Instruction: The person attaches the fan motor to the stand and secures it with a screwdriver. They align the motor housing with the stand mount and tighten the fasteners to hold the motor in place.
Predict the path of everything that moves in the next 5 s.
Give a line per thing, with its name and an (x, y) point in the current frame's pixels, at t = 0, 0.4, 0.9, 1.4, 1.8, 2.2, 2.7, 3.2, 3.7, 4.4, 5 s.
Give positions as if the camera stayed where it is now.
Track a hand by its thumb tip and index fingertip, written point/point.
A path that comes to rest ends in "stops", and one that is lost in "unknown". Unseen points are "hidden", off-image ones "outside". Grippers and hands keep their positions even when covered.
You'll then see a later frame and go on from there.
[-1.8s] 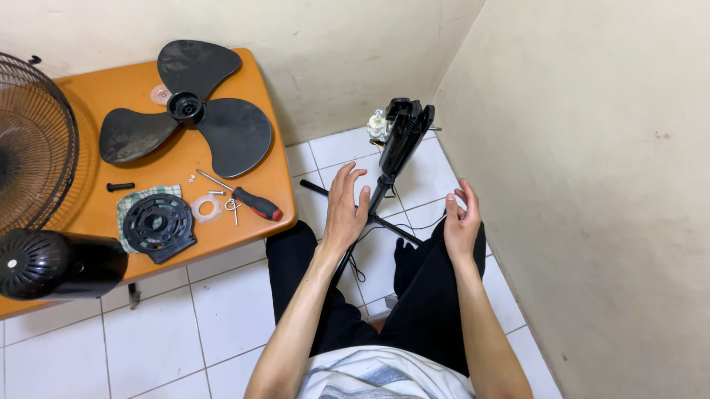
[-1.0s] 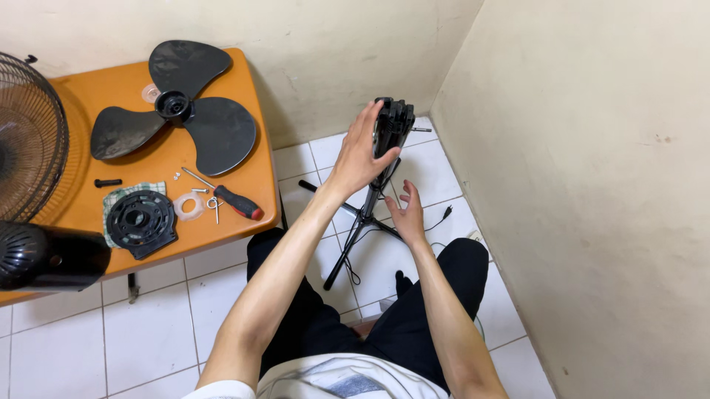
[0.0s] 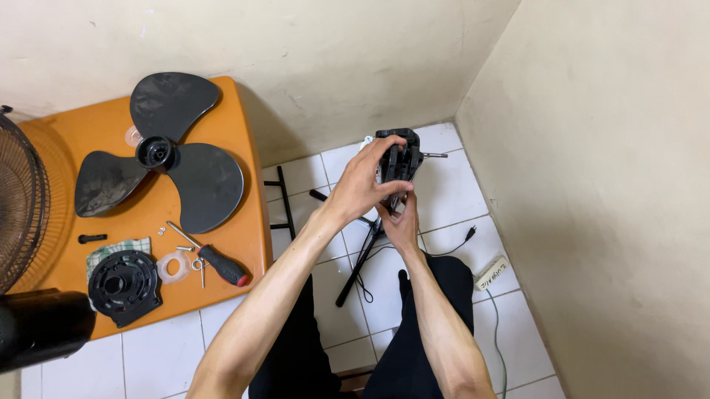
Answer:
grey fan motor with white gearbox and black mount: (371, 146) (371, 146) (371, 146) (371, 146) (371, 152) (382, 124) (383, 47) (408, 65) (403, 96) (406, 118) (423, 109)
left hand: (413, 191)/(404, 142) (414, 170)/(401, 122) (404, 178)/(393, 139) (355, 132)/(359, 123) (364, 120)/(362, 140) (379, 126)/(367, 120) (391, 99)/(374, 49) (411, 150)/(418, 114) (413, 174)/(415, 149) (394, 203)/(385, 191) (404, 183)/(394, 134)
right hand: (377, 205)/(399, 187) (381, 195)/(410, 171) (377, 204)/(405, 180) (429, 146)/(429, 138) (403, 122)/(399, 137) (409, 116)/(401, 125) (423, 96)/(413, 85) (451, 109)/(429, 110) (435, 135)/(422, 134) (432, 135)/(438, 102) (449, 134)/(454, 96)

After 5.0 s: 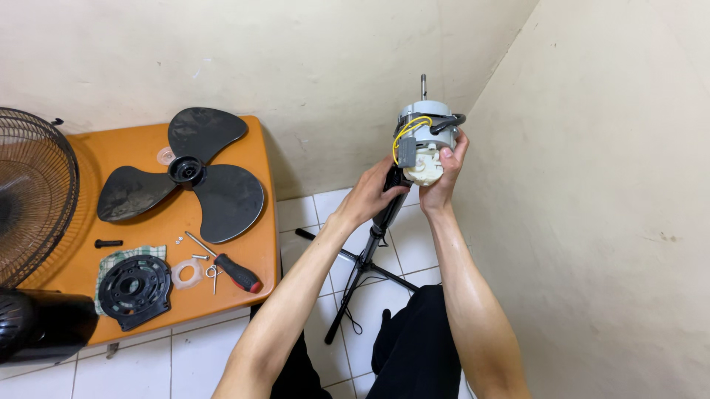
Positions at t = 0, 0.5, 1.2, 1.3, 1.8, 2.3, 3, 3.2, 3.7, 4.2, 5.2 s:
grey fan motor with white gearbox and black mount: (426, 133) (422, 135) (422, 132) (423, 130) (419, 117) (421, 135) (413, 169) (414, 183) (410, 206) (413, 185) (417, 154)
left hand: (408, 191)/(402, 151) (405, 192)/(397, 146) (403, 155)/(392, 120) (404, 151)/(392, 121) (408, 122)/(393, 120) (403, 148)/(389, 128) (411, 186)/(385, 151) (415, 203)/(386, 159) (406, 238)/(389, 179) (415, 175)/(391, 156) (379, 123)/(410, 147)
right hand: (447, 150)/(449, 126) (446, 153)/(447, 129) (438, 158)/(454, 127) (443, 150)/(455, 122) (444, 130)/(447, 114) (442, 153)/(447, 131) (432, 190)/(434, 163) (429, 207)/(434, 177) (423, 220)/(422, 199) (437, 206)/(435, 174) (416, 170)/(429, 155)

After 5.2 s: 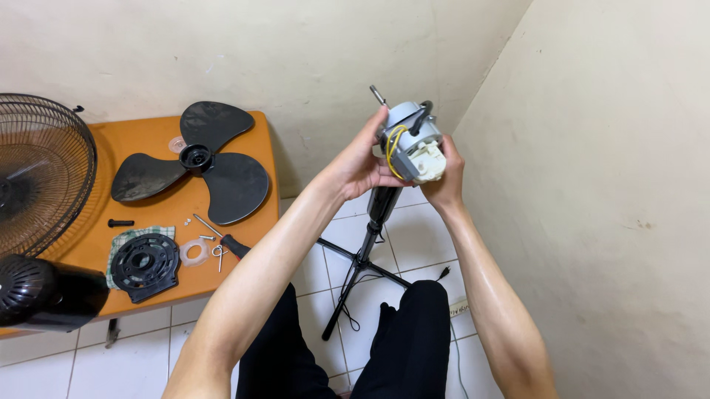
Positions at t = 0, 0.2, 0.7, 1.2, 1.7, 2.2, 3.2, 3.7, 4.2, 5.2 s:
grey fan motor with white gearbox and black mount: (412, 135) (432, 126) (438, 114) (441, 110) (456, 119) (457, 159) (432, 117) (429, 120) (432, 122) (429, 126)
black fan stand with cross base: (378, 212) (378, 212) (378, 212) (382, 216) (379, 213) (377, 212) (381, 210) (371, 228) (369, 232) (378, 217)
left hand: (378, 106)/(405, 133) (399, 100)/(417, 135) (392, 160)/(384, 137) (403, 175)/(393, 149) (400, 168)/(395, 147) (398, 169)/(397, 150) (394, 164)/(397, 146) (422, 178)/(403, 137) (420, 184)/(407, 142) (414, 187)/(397, 128)
right hand: (411, 155)/(423, 141) (426, 152)/(436, 135) (436, 143)/(439, 134) (437, 140)/(443, 134) (440, 146)/(448, 137) (434, 173)/(458, 163) (426, 146)/(428, 141) (424, 148)/(426, 144) (449, 160)/(429, 145) (424, 134)/(455, 119)

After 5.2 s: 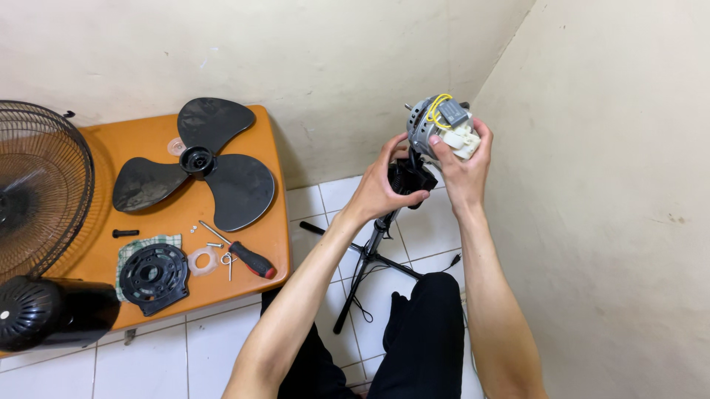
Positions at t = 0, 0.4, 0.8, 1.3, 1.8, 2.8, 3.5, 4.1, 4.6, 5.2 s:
grey fan motor with white gearbox and black mount: (440, 129) (429, 122) (432, 132) (426, 128) (414, 116) (442, 120) (449, 123) (471, 140) (477, 137) (453, 132)
black fan stand with cross base: (385, 219) (381, 228) (385, 225) (390, 222) (392, 222) (389, 221) (395, 216) (395, 209) (394, 204) (389, 203)
left hand: (425, 198)/(404, 132) (427, 195)/(396, 137) (422, 196)/(408, 142) (416, 197)/(399, 152) (412, 188)/(402, 164) (422, 178)/(411, 164) (425, 175)/(420, 162) (436, 159)/(433, 140) (419, 139)/(420, 133) (395, 121)/(410, 118)
right hand: (434, 139)/(469, 120) (421, 131)/(457, 115) (413, 140)/(461, 128) (408, 144)/(454, 130) (392, 135)/(445, 111) (431, 119)/(476, 123) (457, 142)/(481, 108) (455, 158)/(481, 120) (458, 149)/(496, 118) (438, 147)/(481, 116)

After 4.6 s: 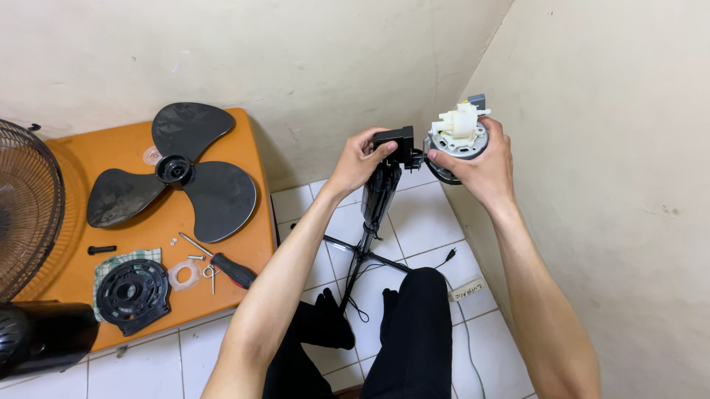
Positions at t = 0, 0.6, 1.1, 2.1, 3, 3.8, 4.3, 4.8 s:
grey fan motor with white gearbox and black mount: (457, 139) (425, 136) (403, 127) (389, 156) (396, 161) stops
left hand: (395, 144)/(397, 137) (369, 126)/(385, 121) (368, 110)/(380, 98) (374, 110)/(393, 104) (361, 171)/(367, 143) (336, 181)/(327, 157) (338, 233)/(323, 218) (230, 254)/(218, 237)
right hand: (435, 154)/(475, 120) (410, 156)/(456, 121) (385, 141)/(435, 125) (370, 186)/(418, 165) (394, 199)/(437, 172) (409, 208)/(412, 195) (404, 227)/(409, 224) (275, 254)/(281, 233)

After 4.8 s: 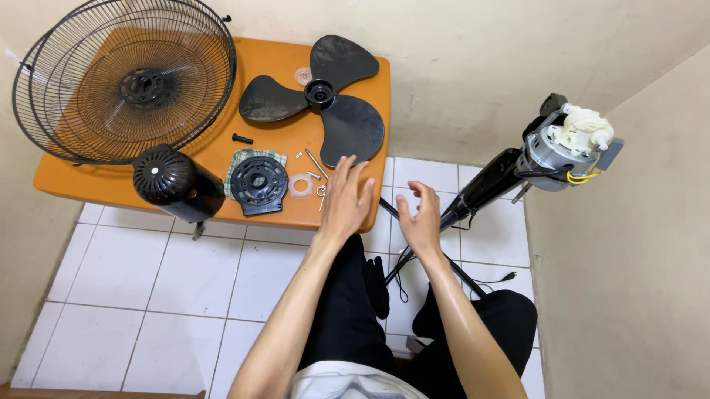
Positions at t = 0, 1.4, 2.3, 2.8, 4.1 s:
grey fan motor with white gearbox and black mount: (566, 147) (566, 147) (555, 156) stops
red and black screwdriver: (321, 170) (511, 258) (517, 234) stops
left hand: (371, 182)/(364, 164) (498, 183)/(490, 160) (514, 186)/(513, 148) stops
right hand: (399, 200)/(411, 184) (515, 261)/(511, 255) (528, 233)/(518, 229) (527, 230)/(521, 228) (525, 232)/(510, 220)

